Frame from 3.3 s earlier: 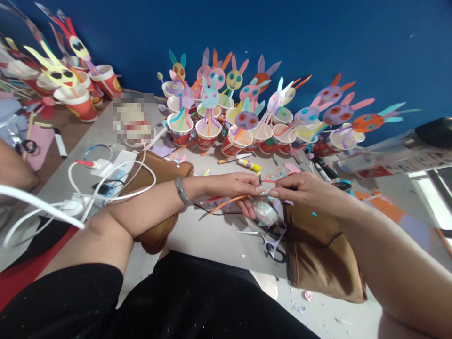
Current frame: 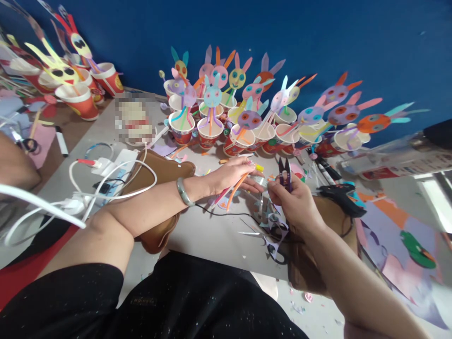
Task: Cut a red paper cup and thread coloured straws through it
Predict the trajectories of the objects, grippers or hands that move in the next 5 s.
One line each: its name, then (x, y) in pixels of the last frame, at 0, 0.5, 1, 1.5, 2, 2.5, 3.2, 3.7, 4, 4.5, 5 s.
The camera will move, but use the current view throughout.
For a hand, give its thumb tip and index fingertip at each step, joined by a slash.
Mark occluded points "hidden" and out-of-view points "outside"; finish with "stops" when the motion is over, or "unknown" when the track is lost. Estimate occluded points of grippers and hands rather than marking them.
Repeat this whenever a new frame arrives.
bunch of coloured straws: (230, 191) (231, 190) (231, 189) (231, 189) (232, 189) (235, 187) (245, 188) (249, 186) (250, 186) stops
roll of clear tape: (263, 206) (264, 205) (264, 201) (265, 201) (266, 201) (270, 187) (278, 167) stops
dark purple thread snips: (285, 175) (276, 178) (276, 177) (278, 175) (280, 175) (278, 172) (277, 188) hidden hidden hidden hidden
left hand: (257, 166)/(255, 167) (257, 162)/(254, 165) (257, 164)/(252, 166) (257, 163)/(253, 166) (258, 163)/(254, 167) (257, 163)/(251, 168) (260, 170)/(258, 173) (268, 166)/(259, 174) (259, 159)/(252, 174) (259, 173)/(252, 171) (270, 178)/(255, 173)
right hand: (266, 179)/(276, 185) (267, 180)/(274, 196) (271, 178)/(274, 202) (271, 178)/(280, 200) (265, 182)/(266, 184) (271, 173)/(271, 169) (275, 191)/(280, 184) (248, 178)/(249, 185) (250, 178)/(252, 188) (251, 180)/(251, 187) (265, 173)/(265, 173)

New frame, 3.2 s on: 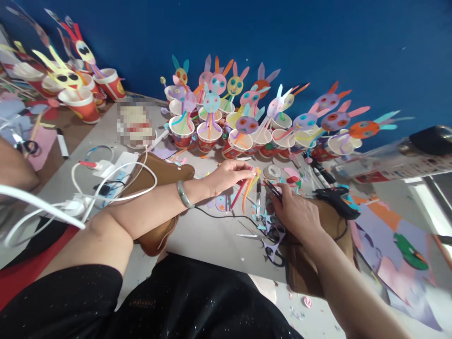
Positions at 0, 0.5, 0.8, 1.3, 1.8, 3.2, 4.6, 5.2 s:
bunch of coloured straws: (243, 190) (247, 189) (248, 189) (250, 189) (251, 189) (254, 194) (246, 189) (246, 187)
left hand: (257, 173)/(255, 176) (265, 170)/(257, 176) (256, 163)/(250, 177) (257, 175)/(250, 174) (267, 181)/(253, 176) (268, 177)/(255, 181) (257, 172)/(253, 172) (264, 173)/(253, 176)
right hand: (272, 194)/(277, 187) (246, 180)/(247, 188) (247, 180)/(250, 191) (249, 183)/(249, 189) (263, 176)/(263, 176) (258, 178)/(256, 177) (242, 189)/(242, 191) (239, 193)/(240, 193)

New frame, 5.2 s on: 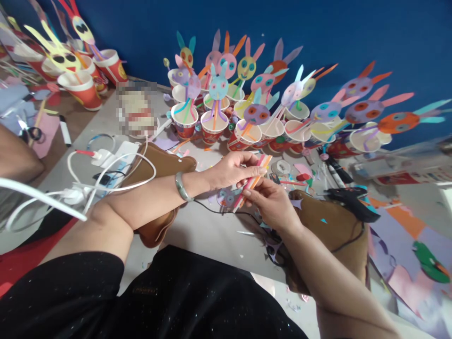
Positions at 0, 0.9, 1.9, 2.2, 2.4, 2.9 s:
left hand: (272, 169)/(259, 172) (273, 171)/(263, 172) (270, 178)/(259, 187) (271, 176)/(255, 187) (272, 175)/(254, 185) (265, 171)/(253, 181)
right hand: (242, 190)/(244, 189) (239, 194)/(238, 194) (243, 189)/(261, 165) (242, 189)/(255, 164) (241, 188)/(254, 162) (251, 179)/(253, 161)

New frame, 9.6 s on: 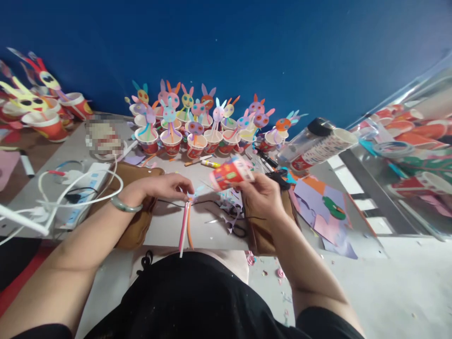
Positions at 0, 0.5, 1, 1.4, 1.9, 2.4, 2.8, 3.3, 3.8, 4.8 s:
dark purple thread snips: hidden (228, 181) (228, 181) (228, 181) (228, 181) (233, 177) (237, 171) (250, 161) (233, 174) (219, 192)
red paper cup: (232, 173) (220, 176) (209, 178) (201, 180) (205, 169) (205, 171) (208, 170) (207, 171) (202, 162) (206, 163)
left hand: (188, 200)/(191, 196) (166, 175)/(166, 174) (153, 171)/(151, 169) (205, 157)/(203, 173) (202, 174)/(209, 172) (204, 187)/(212, 170) (206, 186)/(214, 171) (209, 187)/(214, 167) (209, 174)/(205, 155) (203, 153)/(212, 163)

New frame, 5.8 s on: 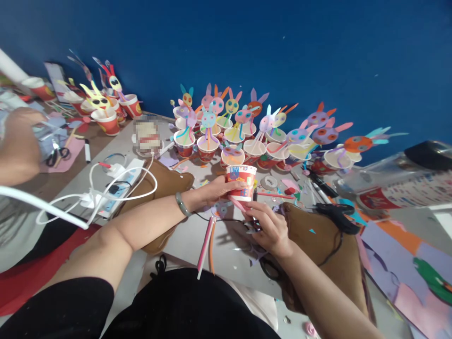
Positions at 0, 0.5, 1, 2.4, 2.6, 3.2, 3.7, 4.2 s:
dark purple thread snips: (254, 223) (289, 275) (412, 333) (244, 158) stops
red paper cup: (242, 183) (243, 192) (240, 228) (237, 225) stops
pink paper rose: (240, 206) (245, 271) hidden hidden hidden hidden hidden hidden
left hand: (249, 183)/(246, 182) (251, 204)/(248, 194) (233, 243)/(245, 232) (229, 236)/(242, 230) (230, 236)/(242, 231) (225, 238)/(242, 230) stops
right hand: (250, 216)/(243, 215) (268, 280)/(267, 286) (367, 318)/(345, 293) (235, 156)/(236, 156) (235, 158)/(235, 158) (236, 157)/(237, 153) (237, 161)/(239, 154) (236, 159)/(237, 159)

